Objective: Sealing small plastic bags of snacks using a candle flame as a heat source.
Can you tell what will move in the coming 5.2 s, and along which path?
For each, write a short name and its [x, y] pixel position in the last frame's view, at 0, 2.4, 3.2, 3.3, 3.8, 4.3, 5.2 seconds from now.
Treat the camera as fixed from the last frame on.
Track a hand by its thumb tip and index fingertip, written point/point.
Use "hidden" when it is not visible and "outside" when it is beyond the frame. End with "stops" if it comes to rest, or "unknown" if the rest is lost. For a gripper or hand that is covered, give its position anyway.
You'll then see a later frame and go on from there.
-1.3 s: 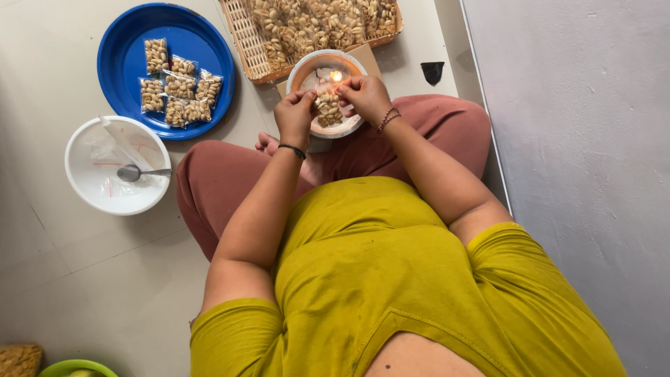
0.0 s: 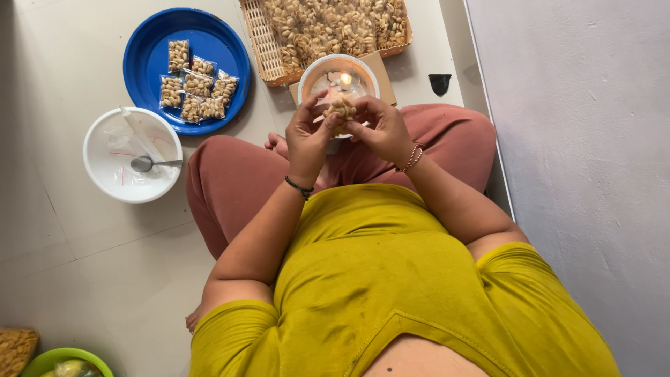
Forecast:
small clear bag of nuts: [339, 112] [192, 74] stops
small clear bag of nuts: hidden [375, 2] [361, 14] [347, 17] [359, 117] [358, 132] [357, 137]
left hand: [339, 113]/[327, 98] [205, 70]/[195, 58] [272, 75]/[250, 45] [313, 81]/[282, 28] [367, 124]/[364, 98] [359, 124]/[359, 118] [354, 120]/[352, 119]
right hand: [345, 125]/[348, 110] outside [360, 5]/[364, 5] [361, 16]/[365, 18] [375, 120]/[379, 117] [370, 123]/[372, 108] [376, 118]/[375, 119]

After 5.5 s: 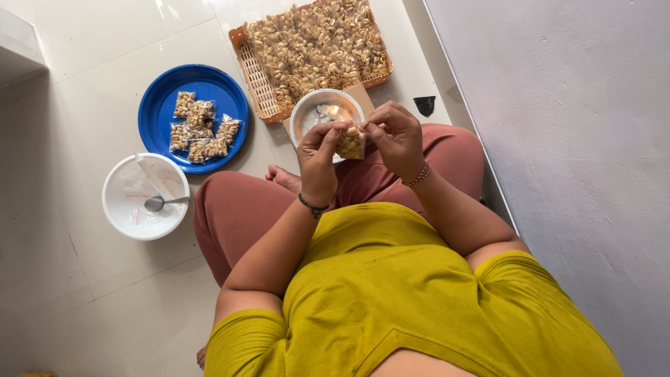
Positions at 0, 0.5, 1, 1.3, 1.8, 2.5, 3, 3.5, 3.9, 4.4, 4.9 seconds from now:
small clear bag of nuts: [350, 142] [351, 145] [353, 143] [355, 144] [358, 155] [359, 159] [361, 161] [361, 157] [364, 159] [356, 151] [353, 152]
left hand: [337, 126]/[343, 126] [344, 128]/[341, 131] [350, 129]/[346, 131] [347, 128]/[345, 131] [347, 133]/[344, 134] [352, 136]/[350, 134] [347, 136]/[350, 129] [347, 132]/[349, 124] [351, 138]/[352, 126] [341, 133]/[342, 124] [340, 136]/[339, 136]
right hand: [366, 123]/[364, 126] [366, 127]/[365, 130] [358, 128]/[355, 123] [361, 128]/[360, 124] [363, 133]/[362, 128] [360, 141]/[358, 133] [365, 137]/[364, 131] [367, 130]/[365, 124] [369, 132]/[366, 125] [365, 126]/[360, 121] [362, 130]/[357, 132]

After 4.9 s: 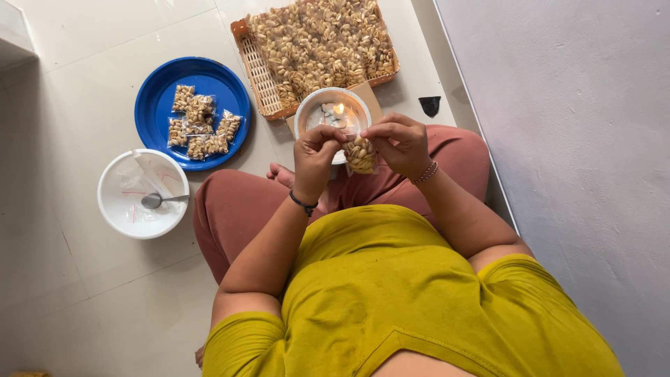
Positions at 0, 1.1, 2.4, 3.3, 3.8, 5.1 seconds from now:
small clear bag of nuts: [359, 154] [356, 140] [354, 140] [360, 139] [362, 149] [367, 156]
left hand: [346, 137]/[345, 138] [355, 128]/[353, 124] [347, 129]/[343, 123] [347, 127]/[348, 124] [350, 128]/[350, 125] [351, 139]/[350, 139]
right hand: [368, 131]/[364, 134] [374, 123]/[368, 118] [360, 133]/[362, 122] [372, 123]/[372, 123] [368, 132]/[373, 127] [377, 136]/[375, 138]

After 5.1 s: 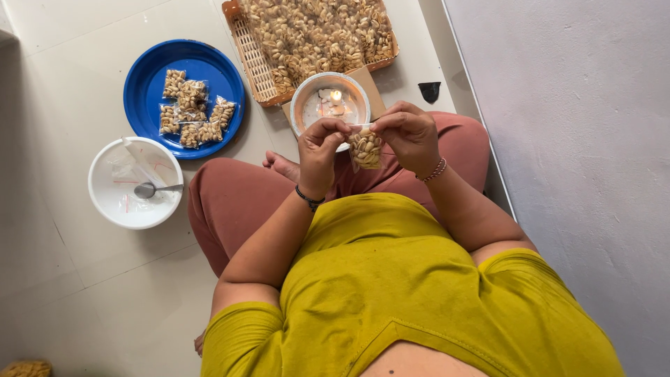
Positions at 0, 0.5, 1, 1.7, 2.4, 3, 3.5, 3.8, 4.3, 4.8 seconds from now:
small clear bag of nuts: [365, 148] [356, 138] [358, 142] [350, 134] [333, 117] [334, 112] [339, 110] [344, 109] [348, 105] [352, 103]
left hand: [348, 130]/[347, 130] [350, 126]/[341, 129] [358, 125]/[356, 120] [334, 123]/[334, 122] [315, 108]/[317, 108] [315, 104]/[318, 103] [321, 100]/[324, 100] [325, 98]/[328, 98] [332, 94]/[332, 97] [336, 92]/[336, 96]
right hand: [375, 127]/[374, 128] [375, 120]/[368, 115] [367, 121]/[365, 124] [356, 114]/[356, 115] [341, 98]/[340, 99] [342, 95]/[342, 98] [349, 91]/[348, 94] [355, 89]/[352, 92] [359, 87]/[356, 90] [363, 85]/[361, 88]

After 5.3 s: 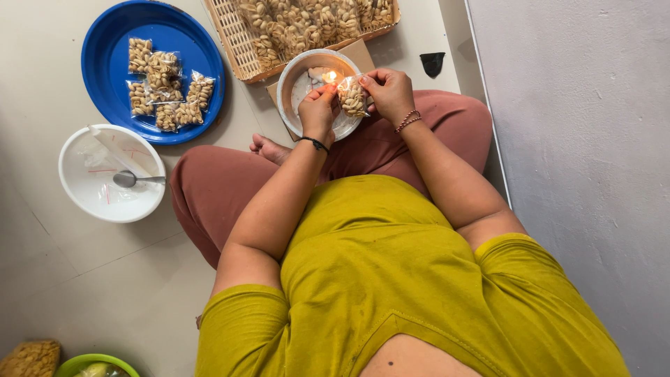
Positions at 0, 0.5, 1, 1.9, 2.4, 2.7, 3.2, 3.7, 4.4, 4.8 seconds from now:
small clear bag of nuts: [352, 96] [344, 97] [339, 99] [356, 96] [343, 103] [333, 105] [330, 126] [337, 125] [332, 100] [339, 108]
left hand: [331, 87]/[334, 87] [324, 89]/[327, 88] [318, 91]/[321, 90] [334, 88]/[336, 87] [320, 94]/[324, 94] [310, 99]/[315, 97] [316, 117]/[318, 115] [333, 123]/[334, 122] [341, 128]/[327, 109] [341, 133]/[332, 117]
right hand: [363, 79]/[361, 82] [356, 79]/[355, 80] [352, 82]/[351, 85] [367, 80]/[365, 81] [354, 84]/[353, 87] [343, 88]/[343, 93] [343, 115]/[342, 107] [354, 129]/[352, 123] [342, 132]/[342, 116] [350, 134]/[351, 111]

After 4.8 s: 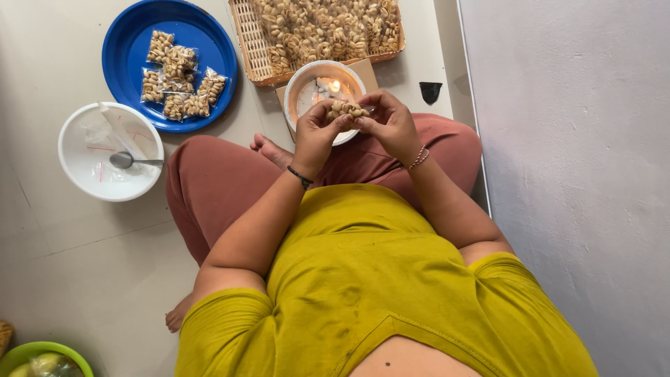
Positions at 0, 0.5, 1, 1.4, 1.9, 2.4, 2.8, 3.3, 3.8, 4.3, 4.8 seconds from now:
small clear bag of nuts: [347, 111] [350, 122] [183, 63] [191, 64] stops
small clear bag of nuts: hidden hidden [372, 20] [372, 20] [348, 4] [350, 44] [355, 136] [354, 119] [357, 124] [359, 126] [359, 135]
left hand: [348, 117]/[342, 103] [353, 126]/[345, 117] [184, 57]/[173, 63] [178, 51]/[166, 44] [204, 57]/[200, 49] [320, 122]/[293, 50] [355, 135]/[354, 114] [360, 116]/[351, 96] [347, 107]/[349, 105] [353, 109]/[346, 108] [356, 110]/[355, 105]
right hand: [357, 120]/[360, 100] [359, 127]/[357, 106] [407, 70]/[408, 65] [369, 13]/[359, 3] [357, 2]/[359, 5] [365, 44]/[377, 46] [366, 127]/[365, 118] [365, 105]/[364, 102] [368, 104]/[369, 102] [365, 113]/[362, 94] [364, 110]/[364, 104]

